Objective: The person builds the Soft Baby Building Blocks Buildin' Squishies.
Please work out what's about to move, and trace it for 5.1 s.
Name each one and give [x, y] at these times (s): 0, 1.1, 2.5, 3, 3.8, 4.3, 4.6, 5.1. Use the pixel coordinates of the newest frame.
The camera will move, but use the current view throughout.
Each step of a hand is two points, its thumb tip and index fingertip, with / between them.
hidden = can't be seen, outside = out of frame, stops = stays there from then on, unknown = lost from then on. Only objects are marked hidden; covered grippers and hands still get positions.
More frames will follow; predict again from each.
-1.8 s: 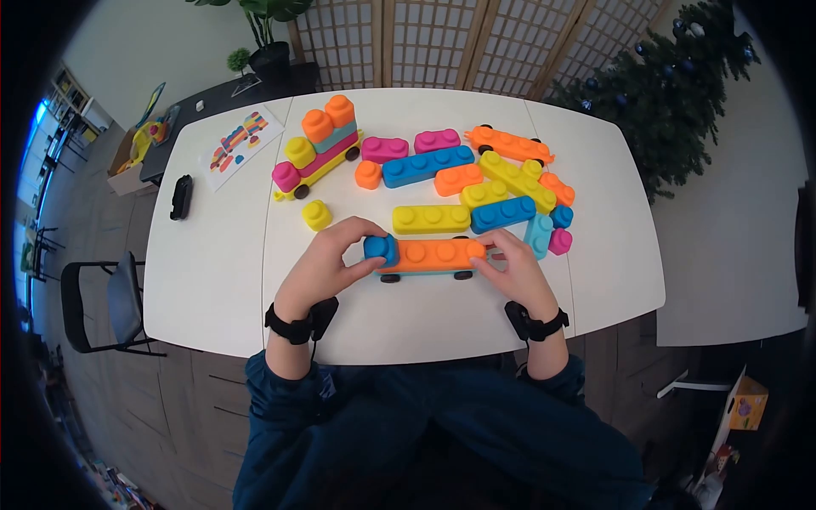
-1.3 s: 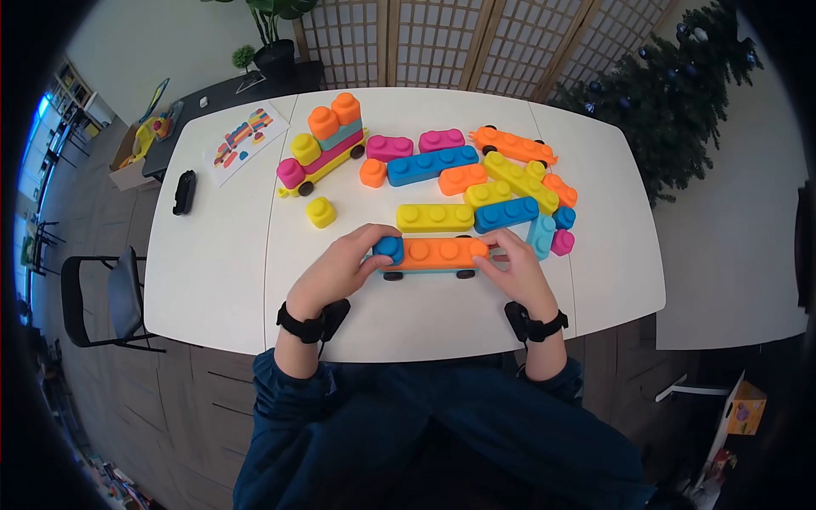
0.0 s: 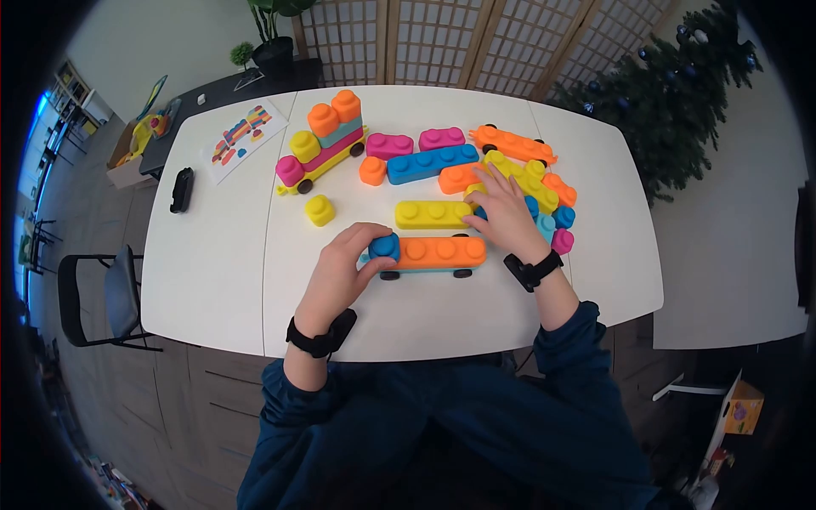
yellow three-stud block: [433, 214] [444, 244] [451, 244] stops
pink two-stud block: [390, 144] [390, 144] [390, 144] [394, 146] [407, 234] stops
left hand: [393, 260]/[387, 229] [391, 256]/[388, 224] [374, 159]/[374, 143] [377, 142]/[375, 134] [385, 242]/[384, 220] [393, 247]/[388, 219] [401, 247]/[392, 218] [404, 247]/[392, 218]
right hand: [468, 218]/[469, 198] [479, 251]/[485, 232] [478, 250]/[487, 227] [478, 250]/[487, 228] [476, 249]/[485, 227] [476, 250]/[485, 227] [493, 241]/[501, 207] [458, 131]/[460, 123]

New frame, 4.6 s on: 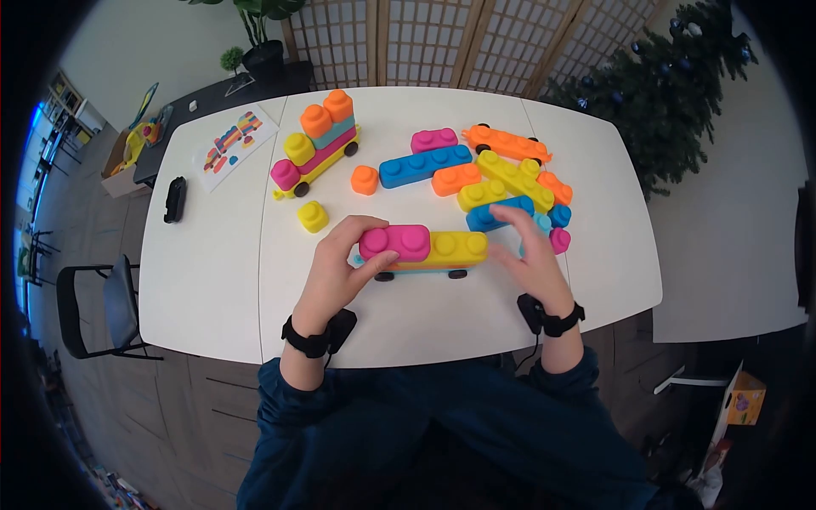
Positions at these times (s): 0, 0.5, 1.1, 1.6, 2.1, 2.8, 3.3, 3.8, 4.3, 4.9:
yellow three-stud block: [446, 250] [445, 249] [445, 248] [440, 260] [440, 264] [439, 264] stops
pink two-stud block: [395, 244] [396, 243] [398, 242] [395, 242] [397, 243] [395, 243] [396, 243] [399, 258] stops
pink two-stud block: [435, 139] [433, 140] [442, 123] [471, 233] [463, 241] [463, 242] [464, 241] [459, 254] stops
blue four-stud block: [425, 166] [425, 166] [425, 166] [425, 166] [425, 166] [424, 166] [431, 146] [434, 229] [429, 234] [428, 234]
left hand: [394, 253]/[384, 223] [397, 253]/[385, 224] [399, 254]/[386, 224] [395, 252]/[383, 223] [397, 251]/[383, 223] [396, 252]/[383, 223] [395, 252]/[384, 224] [375, 241]/[357, 192] [371, 242]/[364, 211] [369, 244]/[361, 212]
right hand: [487, 244]/[495, 209] [450, 132]/[452, 124] [456, 129]/[463, 117] [490, 232]/[489, 211] [474, 245]/[477, 221] [462, 152]/[464, 138] [467, 135]/[477, 120] [487, 226]/[497, 203] [477, 236]/[489, 211] [477, 237]/[489, 214]

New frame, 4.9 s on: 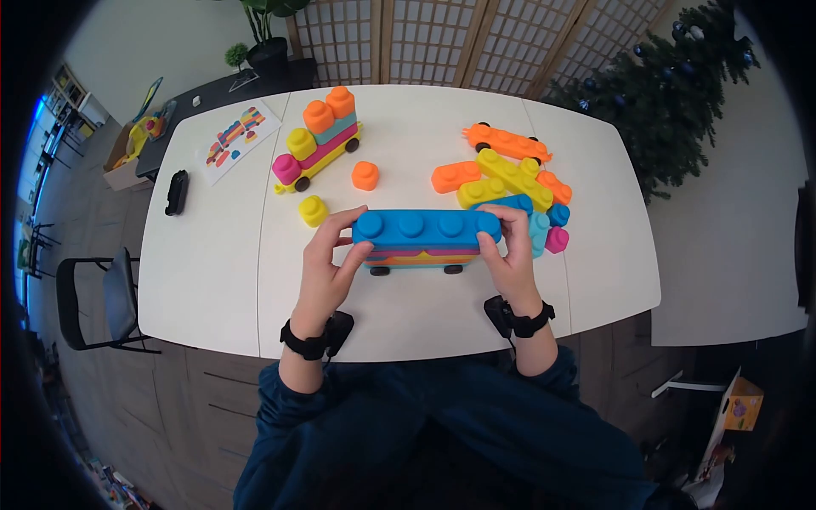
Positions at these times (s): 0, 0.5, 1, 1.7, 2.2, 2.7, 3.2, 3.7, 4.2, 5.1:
teal wheeled base with long orange block: [418, 265] [419, 265] [422, 265] [421, 266] [419, 265] [431, 132] [420, 139] stops
yellow three-stud block: [430, 258] [430, 259] [432, 259] [432, 260] [430, 259] [450, 121] [433, 127] stops
pink two-stud block: [393, 252] [391, 253] [394, 254] [395, 254] [393, 252] [402, 102] [398, 115] [400, 116] [397, 114] [403, 114]
pink two-stud block: [451, 251] [453, 252] [455, 251] [453, 251] [452, 252] [475, 115] [451, 118] stops
blue four-stud block: [426, 228] [427, 230] [429, 230] [430, 230] [428, 229] [445, 81] [427, 97] [430, 97] [426, 95] [433, 96]
orange one-stud block: [365, 176] [368, 177] [360, 182] [370, 221] [369, 219] [377, 53] [382, 79] [387, 79] [384, 76] [391, 76]
left hand: [367, 237]/[360, 206] [364, 176]/[372, 152] [358, 193]/[365, 155] [384, 259]/[369, 180] [371, 256]/[362, 213] [379, 104]/[367, 71] [380, 116]/[370, 92] [331, 116]/[328, 84] [321, 133]/[323, 101] [368, 161]/[365, 132]
right hand: [474, 233]/[487, 210] [477, 232]/[488, 208] [476, 232]/[489, 209] [485, 235]/[499, 200] [459, 267]/[463, 241] [475, 141]/[479, 115] [452, 140]/[455, 127] [458, 143]/[460, 129] [455, 140]/[460, 133] [521, 141]/[519, 121]

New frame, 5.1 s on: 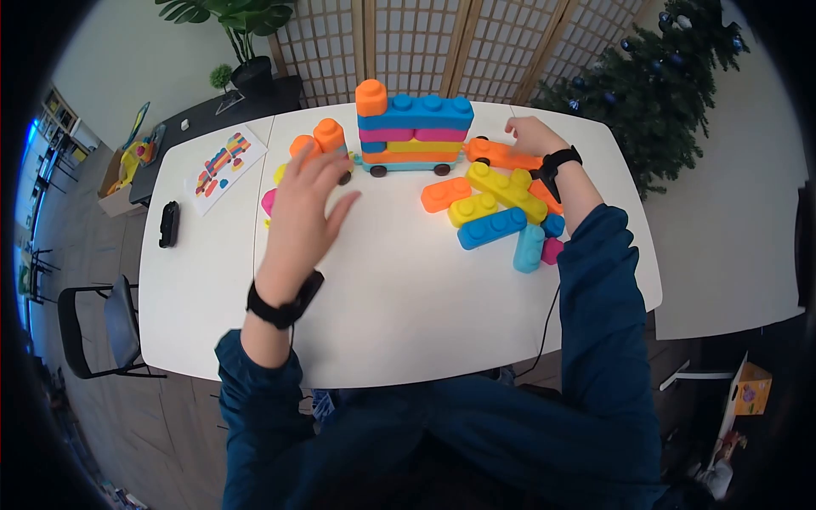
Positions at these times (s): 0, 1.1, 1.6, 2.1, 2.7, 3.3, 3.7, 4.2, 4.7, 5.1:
orange wheeled base: [505, 156] [480, 250] [412, 308] [423, 299] [429, 301] [425, 324] [413, 326] [407, 326] [418, 315] [414, 322]
blue three-stud block: [492, 228] [492, 228] [492, 228] [483, 237] [505, 229] [413, 286] [406, 286] stops
left hand: [352, 191]/[346, 161] [372, 289]/[357, 252] [390, 308]/[384, 260] [389, 302]/[391, 264] [388, 301]/[390, 259] [386, 297]/[379, 253] [381, 294]/[376, 262] [376, 287]/[374, 255] stops
right hand: [511, 151]/[508, 130] [507, 228]/[505, 192] [439, 288]/[433, 269] [487, 233]/[492, 216] [526, 217]/[533, 203] [442, 274]/[455, 257] [437, 279]/[449, 263] [432, 278]/[445, 262] [483, 242]/[493, 223] [524, 179]/[530, 170]

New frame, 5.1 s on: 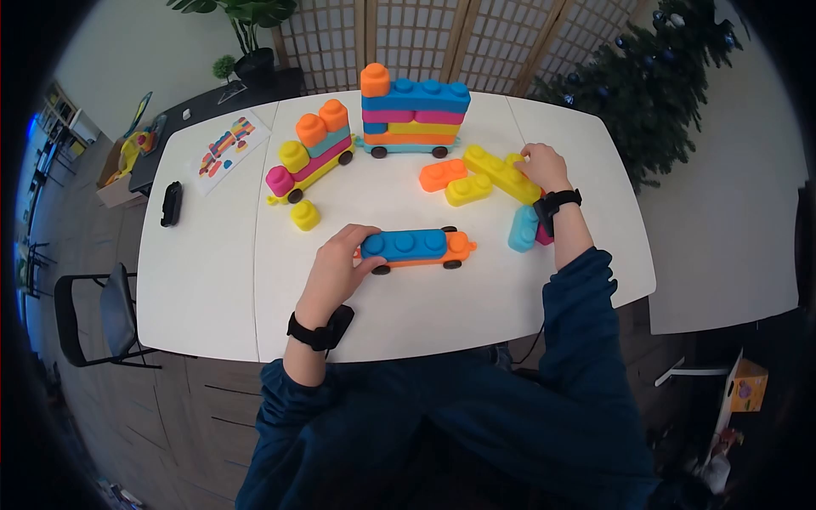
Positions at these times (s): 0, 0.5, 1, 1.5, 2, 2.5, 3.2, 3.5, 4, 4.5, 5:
yellow one-stud block: [515, 162] [477, 204] [457, 241] [455, 241] [457, 241] [459, 239] hidden hidden hidden [452, 239] [452, 238]
orange two-stud block: [442, 175] [442, 175] hidden hidden hidden [442, 174] [395, 229] [389, 236] [386, 238] stops
right hand: [518, 163]/[524, 155] [488, 211]/[490, 191] [460, 246]/[464, 229] [458, 246]/[461, 230] [458, 247]/[462, 230] [458, 169]/[461, 156] [414, 226]/[423, 211] [403, 238]/[414, 224] [399, 242]/[406, 223] [500, 174]/[511, 158] [551, 183]/[556, 179]

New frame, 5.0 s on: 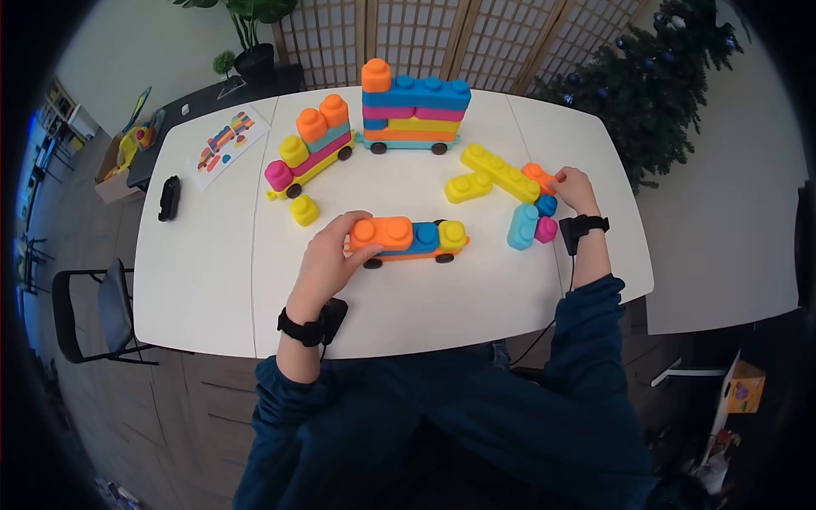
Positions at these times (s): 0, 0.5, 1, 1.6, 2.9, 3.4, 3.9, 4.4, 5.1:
orange wheeled base: [411, 256] [412, 255] [408, 253] [404, 252] [403, 255] [403, 254] [399, 255] stops
blue three-stud block: [411, 246] [412, 245] [404, 249] [396, 248] [396, 250] [395, 249] [392, 250] [387, 250] [385, 252]
yellow one-stud block: [451, 233] [452, 234] [445, 247] [440, 247] [440, 248] [442, 247] hidden hidden hidden
orange two-stud block: [539, 177] [477, 198] [441, 226] [436, 227] [435, 229] [435, 228] [419, 225] stops
yellow two-stud block: [468, 187] [468, 187] [468, 187] [468, 187] [467, 188] [460, 163] [375, 218] [370, 223] [372, 224]
left hand: [380, 244]/[367, 215] [381, 244]/[367, 218] [375, 241]/[364, 212] [376, 242]/[362, 213] [363, 238]/[356, 212] [367, 241]/[354, 208] [366, 246]/[352, 210] [364, 245]/[350, 210] [310, 218]/[298, 185]
right hand: [550, 181]/[555, 178] [495, 197]/[500, 185] [454, 228]/[460, 214] [441, 234]/[449, 217] [478, 183]/[485, 170] [468, 164]/[484, 152] [387, 221]/[399, 197] [379, 229]/[391, 206] [384, 226]/[391, 190]

